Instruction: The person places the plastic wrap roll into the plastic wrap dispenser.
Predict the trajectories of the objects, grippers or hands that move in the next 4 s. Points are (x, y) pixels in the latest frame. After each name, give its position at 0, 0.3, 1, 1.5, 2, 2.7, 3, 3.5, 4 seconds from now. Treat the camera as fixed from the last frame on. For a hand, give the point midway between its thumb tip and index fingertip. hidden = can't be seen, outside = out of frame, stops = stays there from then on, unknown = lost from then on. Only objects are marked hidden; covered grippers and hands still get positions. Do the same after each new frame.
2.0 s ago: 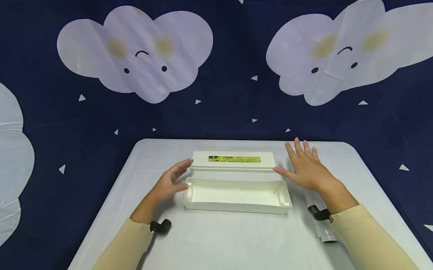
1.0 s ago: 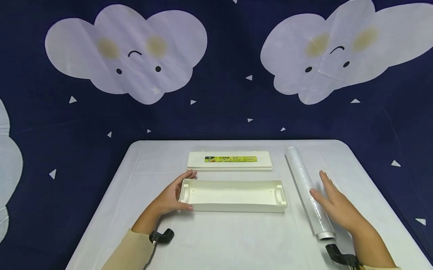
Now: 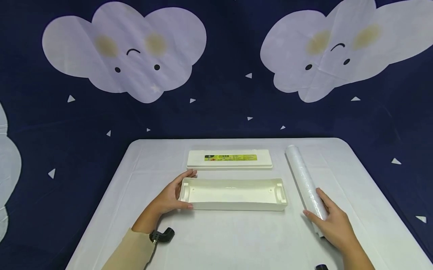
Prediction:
roll of clear plastic wrap: (306, 189) (306, 189) (306, 189) (313, 179) (291, 171) (273, 171) (263, 174) (249, 177) (241, 182)
right hand: (313, 200) (312, 201) (316, 200) (322, 191) (306, 184) (290, 184) (283, 187) (273, 187) (266, 189)

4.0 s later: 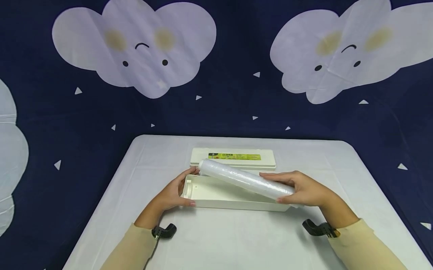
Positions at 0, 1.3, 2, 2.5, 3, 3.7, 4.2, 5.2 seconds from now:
roll of clear plastic wrap: (248, 181) (237, 190) stops
right hand: (271, 189) (260, 193) stops

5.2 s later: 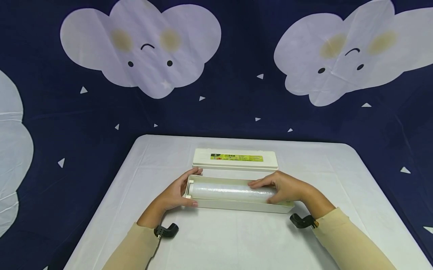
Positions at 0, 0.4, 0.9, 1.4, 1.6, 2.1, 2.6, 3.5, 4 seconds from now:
left hand: (198, 186) (198, 186) (198, 186) (198, 186) (198, 186) (198, 186) (198, 186) (188, 152) (198, 153)
right hand: (260, 196) (261, 194) (268, 184) (280, 182) (284, 185) (284, 194) stops

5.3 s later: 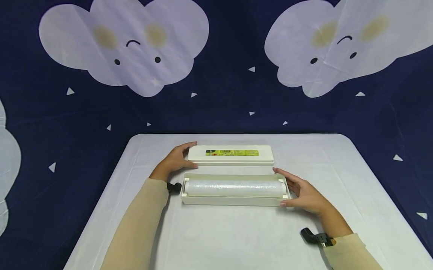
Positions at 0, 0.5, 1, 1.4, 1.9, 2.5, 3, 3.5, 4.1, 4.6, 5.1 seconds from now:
white dispenser lid with yellow-green label: (231, 154) (231, 153) (230, 153) (229, 152) (228, 152) (228, 153) (231, 154) (232, 154) (232, 157) (233, 160) (233, 165)
left hand: (198, 155) (197, 154) (196, 154) (195, 153) (192, 153) (189, 154) (190, 156) (191, 157) (191, 159) (191, 161) (190, 166)
right hand: (279, 187) (279, 187) (279, 187) (279, 187) (285, 177) (285, 162) (276, 156) (275, 156) (274, 158) (277, 162) (279, 167)

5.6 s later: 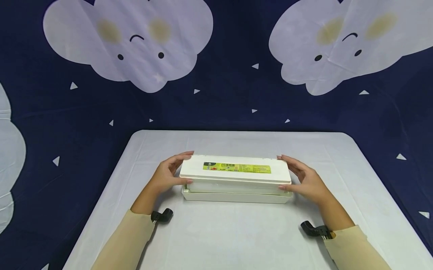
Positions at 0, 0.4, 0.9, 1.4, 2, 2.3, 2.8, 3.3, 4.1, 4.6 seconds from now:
white dispenser lid with yellow-green label: (236, 169) (236, 174) (237, 177) stops
left hand: (192, 170) (191, 174) (192, 179) (192, 183) (193, 185) (194, 185) (193, 183) stops
right hand: (281, 173) (282, 177) (283, 181) stops

